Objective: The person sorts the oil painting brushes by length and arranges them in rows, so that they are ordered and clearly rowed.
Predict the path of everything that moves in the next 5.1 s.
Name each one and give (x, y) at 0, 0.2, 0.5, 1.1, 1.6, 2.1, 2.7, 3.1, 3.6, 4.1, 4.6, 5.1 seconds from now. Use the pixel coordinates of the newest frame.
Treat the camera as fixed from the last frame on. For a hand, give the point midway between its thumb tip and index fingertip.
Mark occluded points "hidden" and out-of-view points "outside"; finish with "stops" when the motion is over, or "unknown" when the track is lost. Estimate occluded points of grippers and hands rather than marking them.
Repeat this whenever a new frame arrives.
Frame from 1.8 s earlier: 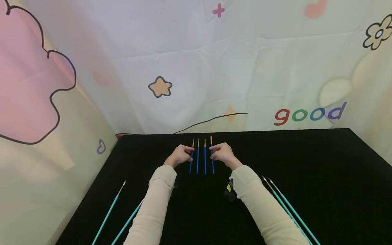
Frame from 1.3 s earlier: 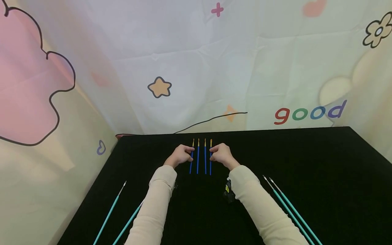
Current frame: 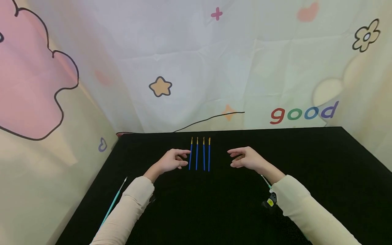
long teal paintbrush: (111, 208) (111, 208) (111, 208) (111, 208) (111, 208) (111, 208) (111, 208) (111, 208) (110, 198) (109, 200) (115, 194) (130, 185)
long teal paintbrush: (280, 191) (280, 191) (280, 191) (280, 191) (280, 191) (280, 191) (280, 191) (280, 191) (283, 195) (292, 197) stops
left hand: (191, 154) (189, 157) (183, 158) (169, 164) (158, 169) (144, 180) (129, 191) (128, 194) (125, 194) (123, 193) (130, 186) (142, 181)
right hand: (230, 155) (235, 157) (245, 161) (261, 168) (273, 171) (279, 182) (283, 191) (283, 195) (283, 196) (286, 193) stops

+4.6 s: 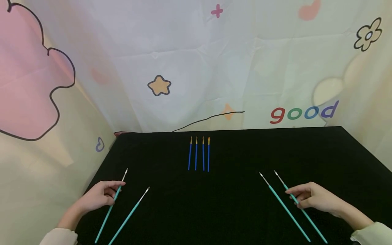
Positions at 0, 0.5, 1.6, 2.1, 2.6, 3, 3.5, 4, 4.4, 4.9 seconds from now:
long teal paintbrush: (112, 206) (127, 200) (153, 198) (164, 202) (174, 203) (178, 206) (182, 207) stops
long teal paintbrush: (300, 206) (300, 206) (299, 201) (298, 200) (292, 199) (287, 198) (276, 195) (262, 195) (247, 198) (235, 197)
left hand: (128, 187) (141, 182) (164, 181) (174, 185) (181, 186) (186, 188) (190, 192) stops
right hand: (287, 192) (287, 191) (287, 186) (286, 186) (280, 185) (277, 184) (268, 184) (254, 182) (241, 182) (230, 181)

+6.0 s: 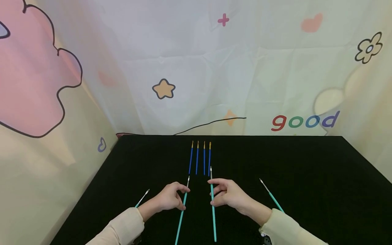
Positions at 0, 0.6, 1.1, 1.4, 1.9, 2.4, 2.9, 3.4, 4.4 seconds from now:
long teal paintbrush: (213, 204) (205, 211) (200, 211) (199, 212) stops
left hand: (191, 194) (191, 194) (191, 194) (192, 194) (191, 193) (189, 191) (185, 190) (176, 191) (151, 200)
right hand: (211, 186) (204, 192) (200, 195) (199, 198) (201, 197) (212, 194) (223, 192) (235, 191) (265, 192)

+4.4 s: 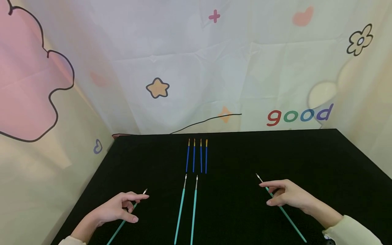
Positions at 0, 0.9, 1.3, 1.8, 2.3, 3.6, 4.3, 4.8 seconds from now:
long teal paintbrush: (127, 217) (128, 216) (127, 217) (125, 216) (124, 215) (138, 210) (152, 206) (164, 206)
long teal paintbrush: (281, 208) (282, 208) (281, 208) (281, 208) (284, 207) (282, 200) stops
left hand: (149, 200) (141, 206) (140, 207) (137, 207) (136, 206) (151, 191) (164, 185) (174, 184)
right hand: (261, 187) (270, 192) (270, 193) (268, 194) (271, 194) (271, 186) stops

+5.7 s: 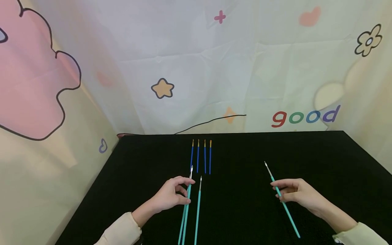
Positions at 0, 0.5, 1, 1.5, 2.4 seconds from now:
long teal paintbrush: (187, 206) (194, 207) (201, 210) (203, 211) hidden
long teal paintbrush: (282, 199) (280, 198) (274, 196) (262, 195) hidden
left hand: (195, 187) (201, 187) (207, 192) (209, 192) unknown
right hand: (272, 185) (270, 184) (264, 183) (254, 182) unknown

